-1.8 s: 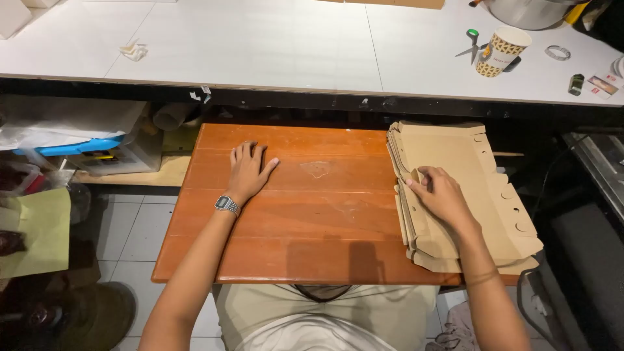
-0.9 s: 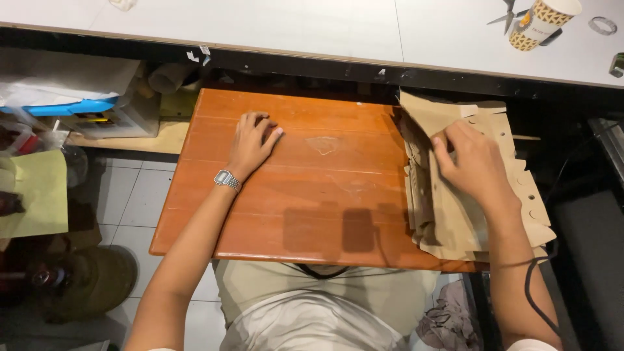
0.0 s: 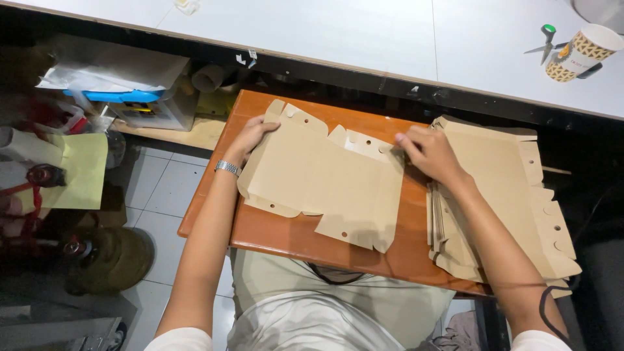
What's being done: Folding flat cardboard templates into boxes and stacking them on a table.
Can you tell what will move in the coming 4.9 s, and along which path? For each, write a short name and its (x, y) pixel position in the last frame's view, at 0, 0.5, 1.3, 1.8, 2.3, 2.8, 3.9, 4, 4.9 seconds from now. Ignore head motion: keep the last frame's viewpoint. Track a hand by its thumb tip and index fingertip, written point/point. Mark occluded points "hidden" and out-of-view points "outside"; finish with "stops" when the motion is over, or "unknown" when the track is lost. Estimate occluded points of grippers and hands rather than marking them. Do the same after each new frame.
flat brown cardboard box template: (324, 177) (322, 168) (348, 176) (338, 185) stops
left hand: (281, 123)/(282, 120) (273, 107)/(277, 118) (286, 116)/(283, 120) (342, 133)/(343, 122) (363, 164)/(364, 149) (342, 236)/(352, 170) (335, 224)/(352, 161) stops
right hand: (393, 137)/(402, 150) (402, 145)/(401, 139) (418, 131)/(416, 132) (400, 152)/(396, 140) (394, 158)/(389, 152) stops

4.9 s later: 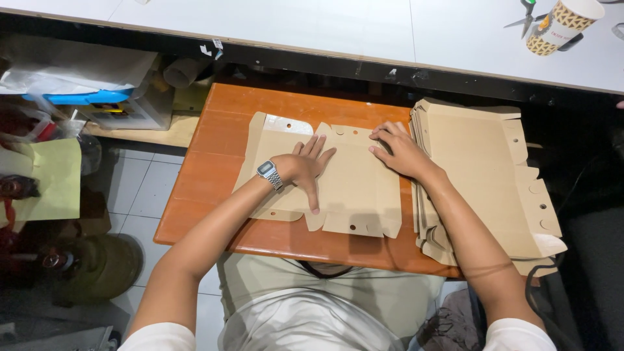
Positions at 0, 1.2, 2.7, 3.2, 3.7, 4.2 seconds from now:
flat brown cardboard box template: (322, 177) (316, 166) stops
green-handled scissors: (527, 19) (527, 19) (527, 19) (536, 13) (547, 17) (561, 10)
left hand: (316, 221)/(334, 149) (309, 204)/(331, 141) (314, 209)/(335, 140) stops
right hand: (372, 151)/(370, 141) (524, 30)/(534, 38) outside (557, 33)/(558, 27) (562, 41)/(573, 29) (584, 51)/(588, 42)

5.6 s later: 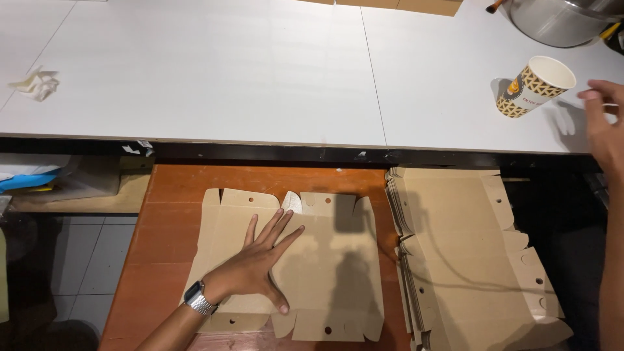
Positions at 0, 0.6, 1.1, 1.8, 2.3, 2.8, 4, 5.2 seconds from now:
flat brown cardboard box template: (288, 265) (289, 266) (288, 264) (294, 269) (303, 283) (275, 272) (296, 252) (297, 311)
patterned paper cup: (534, 87) (594, 86) outside outside outside outside stops
left hand: (290, 319)/(305, 228) (293, 318)/(309, 228) (293, 321)/(309, 230) (294, 328)/(312, 234) (304, 339)/(307, 247) (212, 227)/(187, 207) (298, 252)/(299, 221) (307, 233)/(313, 215)
right hand: (568, 98)/(579, 82) (568, 97)/(613, 85) (622, 79)/outside (614, 100)/outside (522, 137)/(510, 129) (345, 216)/(342, 209) (356, 213)/(361, 204) (324, 246)/(323, 222)

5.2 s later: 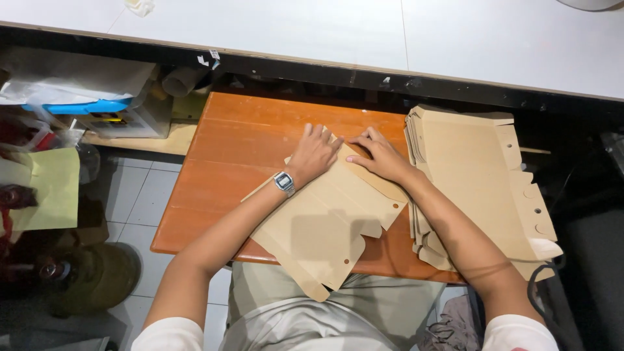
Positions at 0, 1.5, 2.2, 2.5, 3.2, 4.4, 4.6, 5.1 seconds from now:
flat brown cardboard box template: (322, 214) (317, 220) (315, 215) (316, 224) (302, 166) (291, 169) (290, 167) (287, 165)
left hand: (336, 153)/(342, 141) (321, 142)/(317, 144) (317, 137)/(310, 138) (327, 145)/(323, 144) (338, 172)/(343, 151) (342, 193)/(347, 154) stops
right hand: (349, 160)/(349, 144) (352, 163)/(355, 170) (355, 161)/(358, 167) (349, 164)/(353, 171) (351, 163)/(369, 164) (357, 157)/(364, 154) (359, 151)/(367, 150) (357, 152)/(367, 152)

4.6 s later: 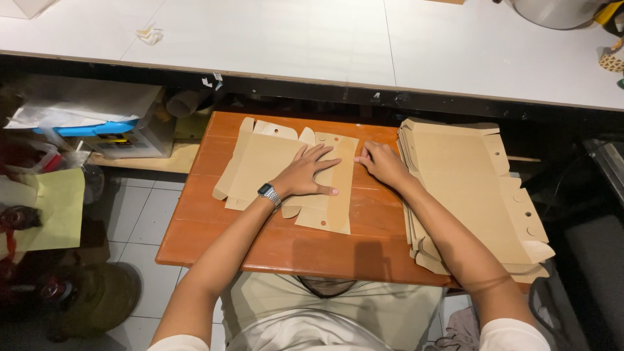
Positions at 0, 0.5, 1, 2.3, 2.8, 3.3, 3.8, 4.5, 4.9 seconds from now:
flat brown cardboard box template: (291, 175) (288, 174) (291, 176) (309, 178) stops
stack of flat cardboard templates: (470, 197) (470, 197) (470, 197) (475, 199) (489, 225) (537, 251) (576, 47) (482, 47) (493, 49)
left hand: (340, 197)/(341, 162) (340, 199)/(343, 164) (341, 201)/(344, 164) (437, 245)/(410, 204) (412, 234)/(396, 220) (435, 265)/(431, 253) (467, 21)/(454, 25) (440, 62)/(441, 67) (461, 95)/(424, 88)
right hand: (355, 161)/(363, 160) (354, 162)/(363, 162) (357, 175)/(366, 176) (503, 192)/(502, 201) (535, 227)/(529, 213) (609, 245)/(606, 215) outside (604, 101)/(579, 107) (527, 93)/(489, 103)

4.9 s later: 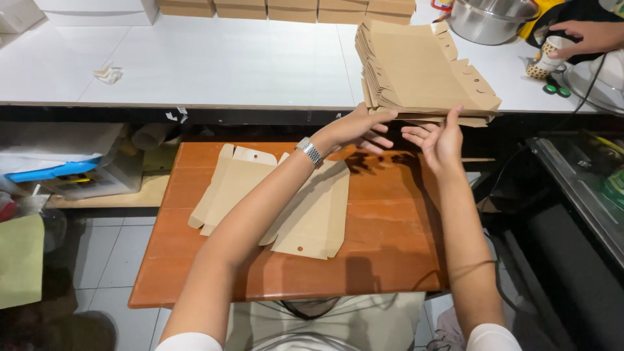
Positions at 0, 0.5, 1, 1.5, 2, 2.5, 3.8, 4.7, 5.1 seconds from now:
flat brown cardboard box template: (277, 202) (279, 201) (298, 214) (268, 201) (268, 203) (266, 204) (303, 200) (341, 186) (295, 205)
stack of flat cardboard templates: (424, 70) (425, 58) (422, 64) stops
left hand: (401, 114)/(373, 107) (291, 178)/(291, 165) (293, 205)/(288, 185) (281, 192)/(284, 160) (321, 206)/(319, 182) (321, 208)/(318, 183) (260, 172)/(244, 149) (351, 134)/(361, 97) (338, 166)/(337, 166)
right hand: (463, 105)/(435, 115) (476, 89)/(457, 99) (404, 137)/(391, 159) (325, 185)/(323, 194) (328, 200)/(329, 197) (329, 177)/(331, 175) (368, 165)/(362, 145) (383, 113)/(391, 125) (352, 160)/(351, 172)

